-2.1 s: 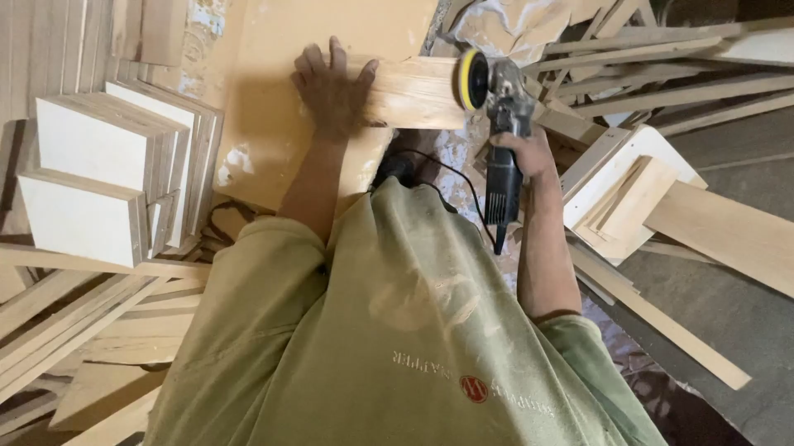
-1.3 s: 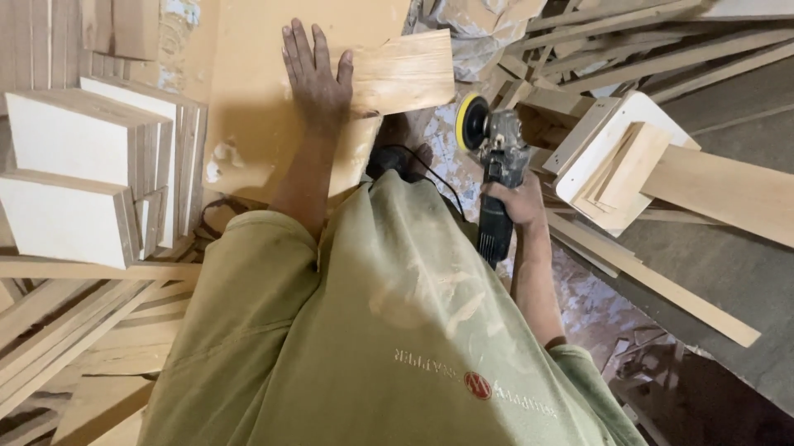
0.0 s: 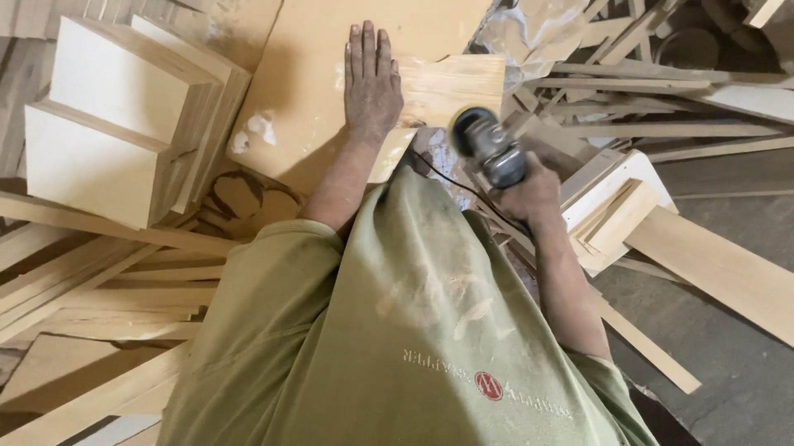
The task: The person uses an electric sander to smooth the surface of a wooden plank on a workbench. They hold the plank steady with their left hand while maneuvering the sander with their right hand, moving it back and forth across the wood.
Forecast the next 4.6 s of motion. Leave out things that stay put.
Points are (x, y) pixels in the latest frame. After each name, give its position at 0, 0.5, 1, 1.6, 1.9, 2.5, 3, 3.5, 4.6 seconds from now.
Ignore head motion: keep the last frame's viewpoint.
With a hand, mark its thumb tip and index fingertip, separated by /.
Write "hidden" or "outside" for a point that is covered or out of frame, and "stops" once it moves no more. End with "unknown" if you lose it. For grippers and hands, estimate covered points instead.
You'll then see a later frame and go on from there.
black electric sander with yellow disc: (500, 161) (539, 118) (462, 152) (550, 178) (555, 181) (536, 179) (478, 130) (476, 126) (499, 148)
short notched wooden plank: (424, 90) (428, 91) (432, 86) (432, 87) (381, 83) (410, 74) (413, 102) stops
left hand: (398, 64)/(382, 29) (398, 63)/(381, 29) (394, 63)/(382, 30) (392, 65)/(377, 38) (343, 120)/(331, 137) (409, 43)/outside (389, 89)/(373, 62) stops
right hand: (497, 192)/(507, 158) (521, 148)/(542, 125) (460, 171)/(475, 143) (530, 191)/(540, 189) (533, 187)/(544, 188) (519, 196)/(528, 185) (483, 164)/(495, 125) (477, 160)/(494, 111) (484, 178)/(504, 148)

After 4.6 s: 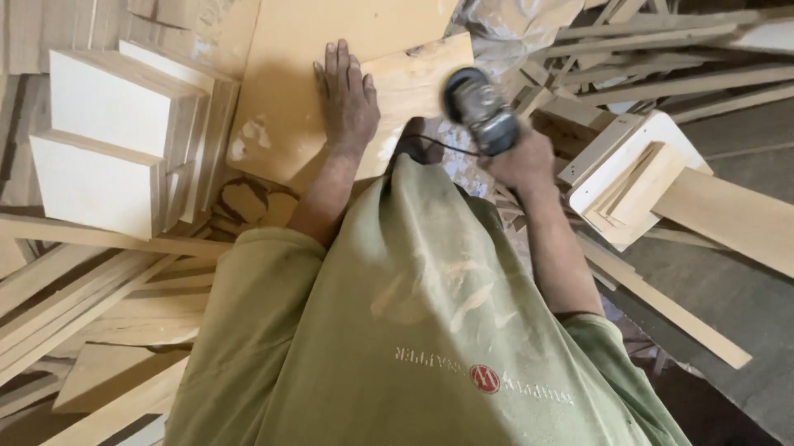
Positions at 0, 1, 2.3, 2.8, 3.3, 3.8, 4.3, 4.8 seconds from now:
black electric sander with yellow disc: (491, 125) (550, 177) (496, 60) (500, 51) (461, 88) (451, 106) (479, 119) (445, 48)
short notched wooden plank: (399, 84) (413, 79) (390, 63) (388, 61) (392, 58) stops
left hand: (372, 80)/(355, 58) (425, 82)/(428, 64) (352, 54)/(334, 26) stops
right hand: (479, 158)/(498, 125) (529, 191)/(537, 184) (485, 103)/(503, 55) (490, 99)/(504, 63) (471, 125)/(474, 67) (462, 143)/(467, 99) (478, 148)/(493, 119) (458, 101)/(464, 55)

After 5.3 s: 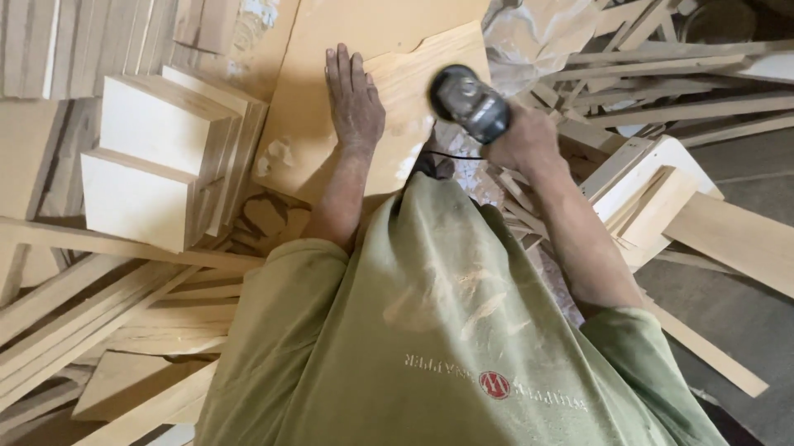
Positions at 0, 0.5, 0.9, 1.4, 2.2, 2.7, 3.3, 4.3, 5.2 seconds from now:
black electric sander with yellow disc: (480, 111) (491, 85) (522, 110) (570, 157) (556, 161) (454, 127) (479, 97) (475, 153) (564, 164)
short notched wooden plank: (412, 77) (412, 75) (422, 74) (422, 101) (415, 125) (384, 127) (379, 127) (401, 130) (410, 144)
left hand: (369, 76)/(355, 51) (368, 77)/(355, 50) (367, 76)/(356, 52) (370, 126)/(352, 135) (388, 87)/(359, 72) (370, 107)/(348, 89) (369, 107)/(348, 89) (370, 108)/(353, 94) (409, 150)/(382, 105)
right hand: (491, 155)/(493, 116) (493, 127)/(501, 92) (515, 145)/(530, 101) (557, 167)/(557, 164) (530, 181)/(542, 167) (463, 168)/(469, 115) (475, 150)/(488, 99) (467, 188)/(488, 135) (546, 178)/(553, 172)

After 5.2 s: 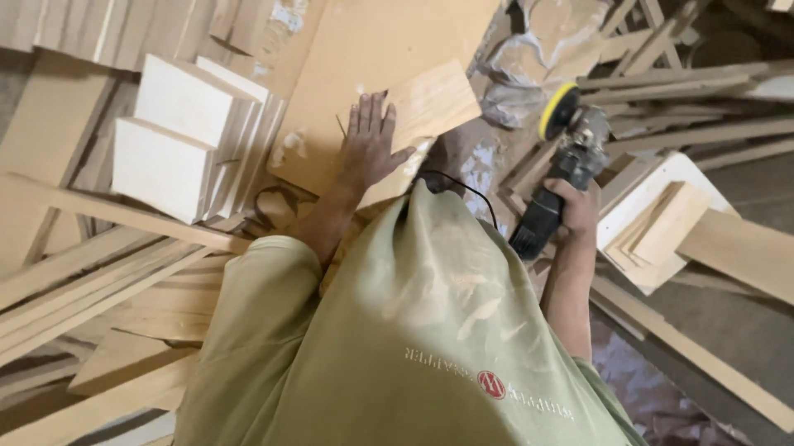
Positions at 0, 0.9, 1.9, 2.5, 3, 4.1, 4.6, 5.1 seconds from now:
black electric sander with yellow disc: (567, 167) (578, 170) (576, 178) (571, 173) (583, 179) (570, 165) (551, 135) (537, 99)
short notched wooden plank: (409, 111) outside outside stops
short wooden plank with dark knot: hidden outside outside (419, 72) (438, 78) (444, 64) (435, 76) (434, 76)
left hand: (417, 150)/(393, 105) outside outside (409, 61)/(422, 17) (398, 65)/(402, 43) (397, 91)/(413, 77) (426, 89)/(406, 45) (427, 87)/(404, 45)
right hand: (548, 180)/(556, 176) (565, 176)/(567, 172) (560, 184)/(566, 180) (554, 184)/(559, 177) (566, 192)/(572, 186) (552, 179)/(558, 170) (539, 143)/(543, 135) (522, 116)/(529, 108)

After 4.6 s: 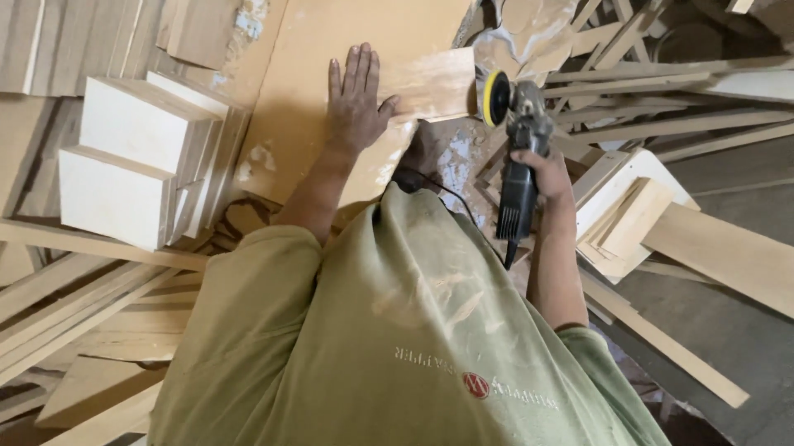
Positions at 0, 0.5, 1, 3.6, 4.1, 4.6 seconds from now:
black electric sander with yellow disc: (525, 146) (511, 111) (512, 178) (499, 198) (529, 205) (524, 128)
short wooden plank with dark knot: (407, 89) (407, 88) (406, 89) hidden (417, 111) (414, 109)
right hand: (513, 156)/(517, 145) (496, 129)/(502, 120) (499, 192)/(505, 185) (489, 213)/(491, 204) (517, 216)/(517, 207) (509, 141)/(515, 126)

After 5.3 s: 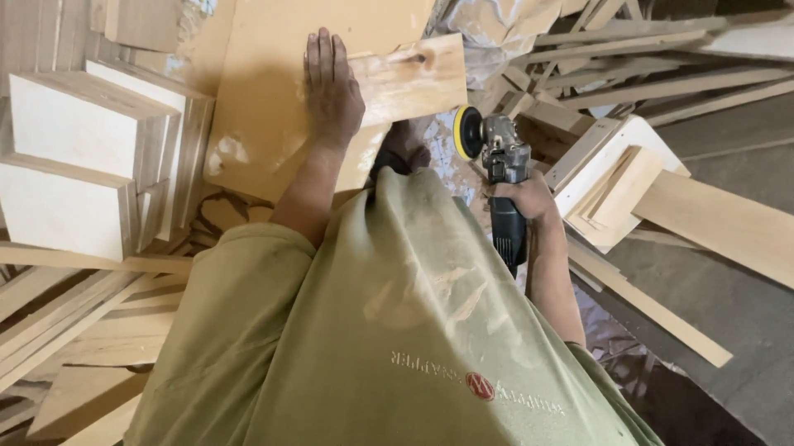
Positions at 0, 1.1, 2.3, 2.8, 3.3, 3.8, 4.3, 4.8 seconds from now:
black electric sander with yellow disc: (506, 171) (491, 79) (488, 118) (498, 121) (510, 125) (553, 159) (556, 168) (483, 137)
short wooden plank with dark knot: (391, 82) (380, 84) (387, 77) (391, 76) (391, 74) (395, 65) (339, 58) (372, 68)
left hand: (346, 69)/(336, 36) (350, 71)/(336, 32) (350, 69)/(335, 30) (352, 69)/(337, 32) (349, 67)/(336, 33) (411, 97)/(379, 35) (340, 80)/(338, 96) (332, 63)/(312, 45)
right hand: (488, 191)/(492, 178) (482, 110)/(493, 83) (476, 150)/(507, 112) (488, 159)/(502, 126) (504, 157)/(520, 134) (534, 170)/(541, 165) (535, 175)/(545, 171) (471, 169)/(487, 140)

